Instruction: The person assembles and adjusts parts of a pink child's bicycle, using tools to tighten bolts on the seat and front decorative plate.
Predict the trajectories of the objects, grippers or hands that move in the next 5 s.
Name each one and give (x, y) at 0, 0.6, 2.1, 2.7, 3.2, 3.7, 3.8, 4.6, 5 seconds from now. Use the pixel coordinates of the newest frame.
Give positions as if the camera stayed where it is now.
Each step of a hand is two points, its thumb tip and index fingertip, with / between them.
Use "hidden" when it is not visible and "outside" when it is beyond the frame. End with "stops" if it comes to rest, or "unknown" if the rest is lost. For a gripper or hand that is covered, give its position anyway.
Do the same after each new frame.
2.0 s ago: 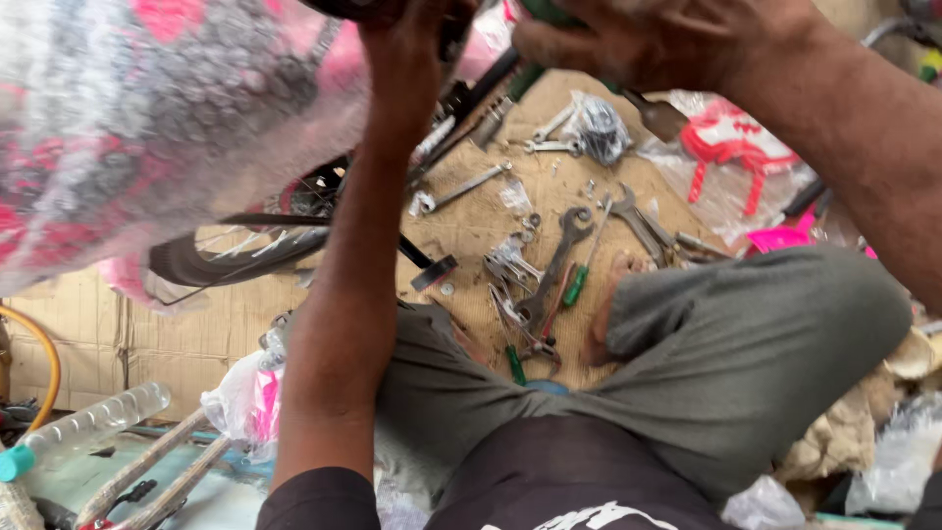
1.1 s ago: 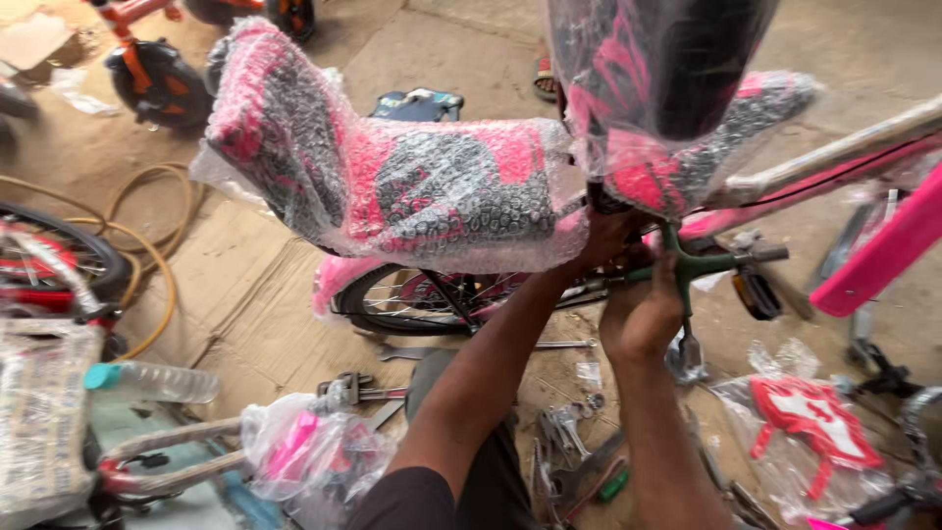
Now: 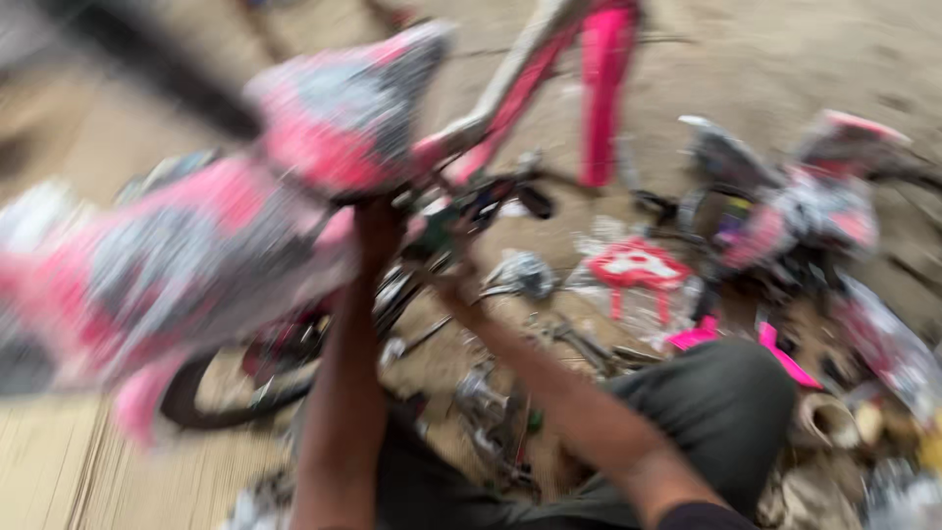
green cross socket wrench: (439, 228) (378, 278) (487, 217) (454, 237) (528, 297) (490, 270) stops
silver ring spanner: (427, 333) (427, 333) (427, 333) (427, 333) (427, 333) (427, 333) (442, 309) (453, 199) (444, 154)
left hand: (401, 229)/(404, 218) (388, 221)/(396, 219) (392, 219)/(382, 213) (354, 183)/(344, 180) unknown
right hand: (426, 268)/(439, 243) (405, 233)/(412, 214) (430, 206)/(442, 207) (402, 244)/(403, 232) (535, 332)/(532, 320) (467, 322)/(453, 311) (449, 330)/(435, 314) (470, 209)/(466, 198) (455, 151)/(464, 154)

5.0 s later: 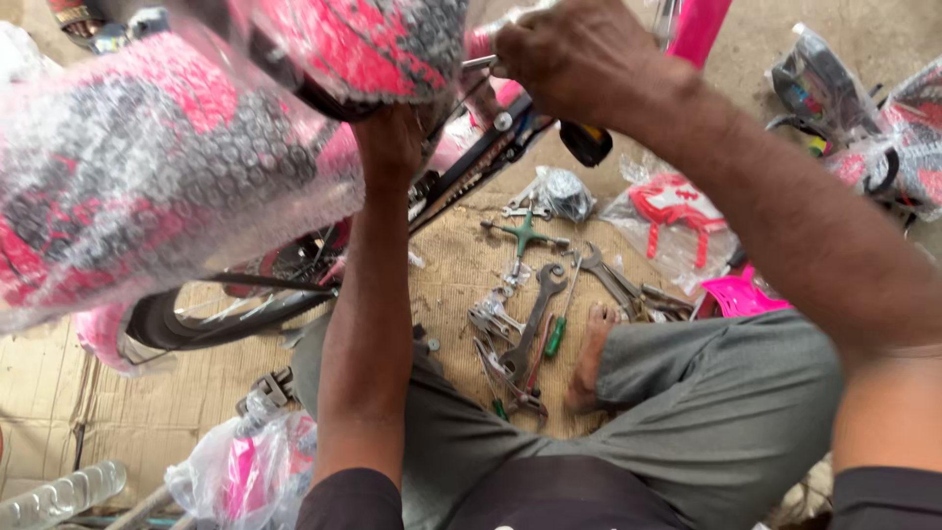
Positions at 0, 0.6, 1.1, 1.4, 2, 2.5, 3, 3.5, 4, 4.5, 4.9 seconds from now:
silver ring spanner: (497, 60) (481, 101) (496, 78) (505, 61) (528, 23) (517, 62) (508, 93) (513, 68) (519, 39) (471, 131) (526, 18)
left hand: (405, 89)/(400, 73) (430, 118)/(413, 90) (420, 128)/(404, 99) (421, 129)/(407, 103) (422, 130)/(410, 106) unknown
right hand: (519, 61)/(529, 68) (476, 92)/(482, 101) outside (485, 45)/(505, 52) (498, 23)/(558, 14) outside (506, 91)/(511, 97) (485, 117)/(477, 132) (497, 45)/(548, 35) (476, 131)/(468, 137) (520, 22)/(562, 8)

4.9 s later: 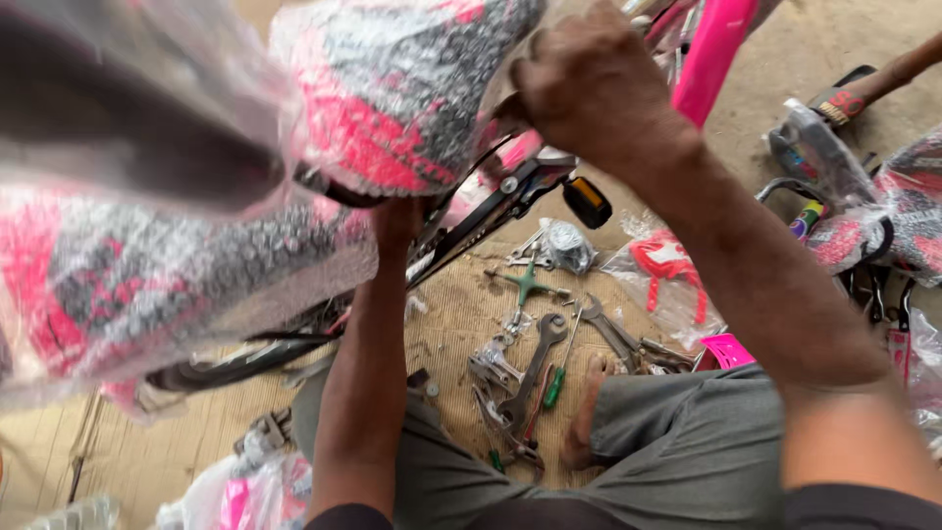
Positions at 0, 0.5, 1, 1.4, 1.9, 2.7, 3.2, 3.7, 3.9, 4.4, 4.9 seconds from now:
silver ring spanner: (527, 96) (534, 124) (497, 171) (535, 108) (524, 139) (529, 108) (522, 146) (507, 156) (502, 159) (560, 132) (520, 118)
right hand: (519, 106)/(559, 95) (532, 140)/(566, 140) (494, 173)/(501, 185) (526, 116)/(562, 106) (517, 152)/(553, 145) (505, 127)/(553, 114) (509, 157)/(550, 155) (487, 154)/(493, 162) (508, 150)/(533, 157) (515, 132)/(541, 132) (513, 112)/(560, 105)

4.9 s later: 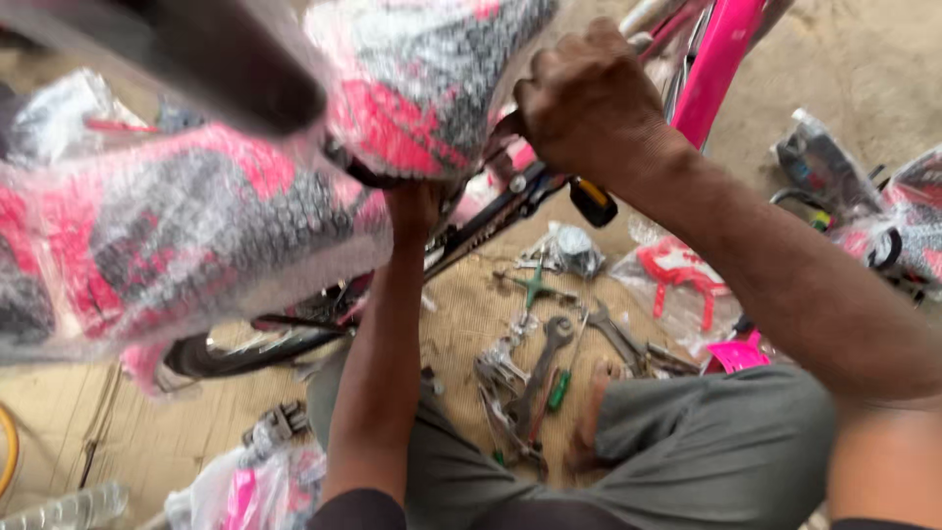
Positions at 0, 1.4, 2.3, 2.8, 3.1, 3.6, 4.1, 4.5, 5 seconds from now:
silver ring spanner: (523, 110) (524, 84) (506, 109) (493, 143) (535, 76) (487, 171) (533, 67) (551, 114) (530, 83)
left hand: (440, 164)/(425, 143) (460, 190)/(440, 164) (410, 177)/(404, 158) (451, 175)/(448, 155) (420, 179)/(400, 171) (208, 163)/(196, 134) (444, 167)/(418, 146) (471, 168)/(449, 142) (444, 158)/(426, 135)
right hand: (516, 105)/(561, 99) (507, 85)/(551, 67) (521, 88)/(554, 89) (509, 149)/(514, 153) (537, 75)/(587, 60) (508, 164)/(509, 177) (529, 70)/(593, 54) (563, 125)/(562, 131) (533, 70)/(580, 70)

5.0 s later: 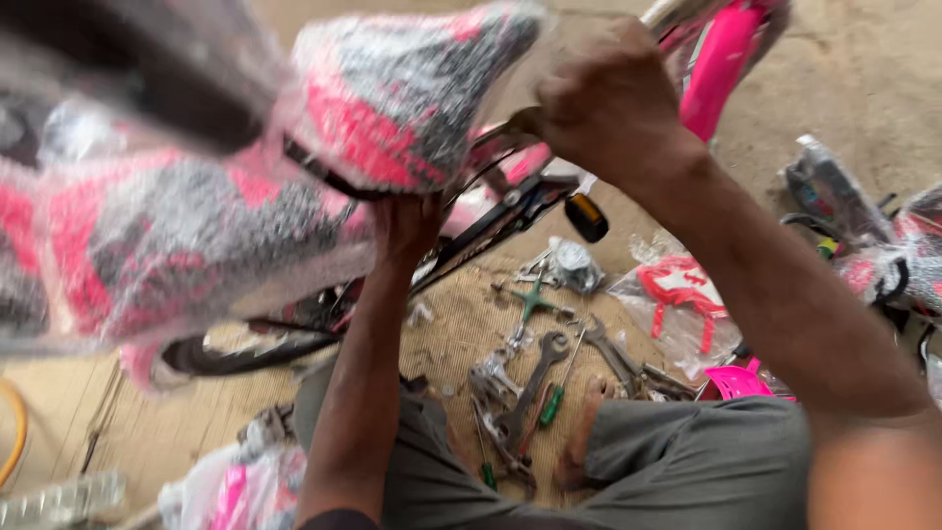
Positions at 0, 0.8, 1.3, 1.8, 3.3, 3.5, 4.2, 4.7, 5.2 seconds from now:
silver ring spanner: (523, 122) (515, 177) (540, 140) (528, 112) (508, 198) (529, 145) (525, 211) (534, 116) (541, 197)
left hand: (442, 184)/(425, 160) (452, 191)/(433, 161) (448, 201)/(426, 168) (436, 189)/(431, 160) (450, 191)/(445, 172) (454, 184)/(447, 163) (481, 207)/(475, 191) (444, 179)/(434, 156) (474, 201)/(465, 183)
right hand: (526, 110)/(573, 113) (537, 181)/(547, 176) (537, 163)/(565, 160) (529, 125)/(560, 109) (533, 193)/(524, 201) (544, 143)/(581, 142) (490, 163)/(502, 165) (535, 121)/(579, 119) (528, 169)/(540, 167)

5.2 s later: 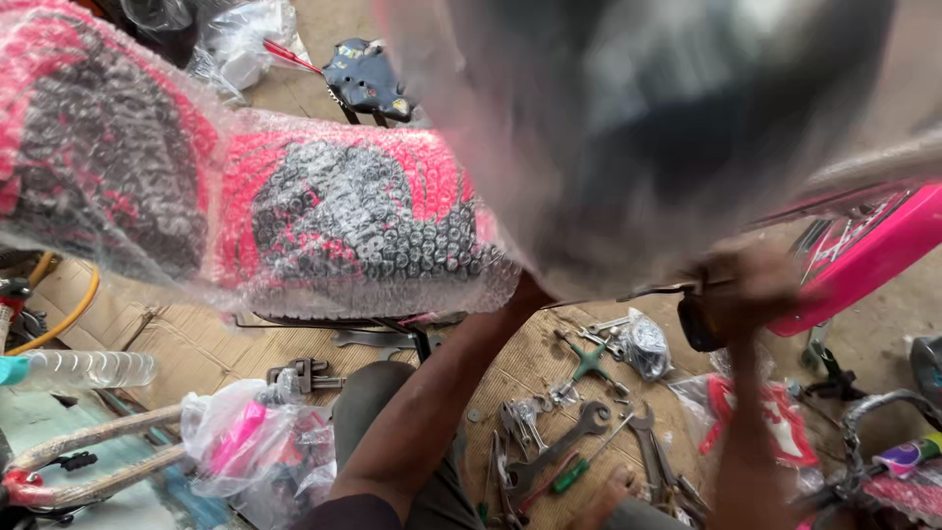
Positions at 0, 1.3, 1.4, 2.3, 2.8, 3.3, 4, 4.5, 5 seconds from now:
silver ring spanner: (684, 286) (620, 240) (656, 263) (638, 251) (727, 208) (710, 247) (689, 253) (611, 233) (570, 375)
left hand: (590, 246)/(586, 223) (567, 242)/(569, 219) (567, 237)/(570, 215) (581, 223)/(567, 202) (572, 221)/(565, 189) (586, 238)/(583, 217) (568, 230)/(565, 205) (545, 231)/(531, 210) (421, 253)/(420, 242)
right hand: (686, 254)/(695, 255) (631, 256)/(631, 253) (679, 270)/(673, 275) (657, 261)/(657, 262) (728, 201)/(780, 208) (726, 241)/(733, 256) (685, 257)/(717, 275) (613, 248)/(616, 253) (574, 383)/(580, 387)

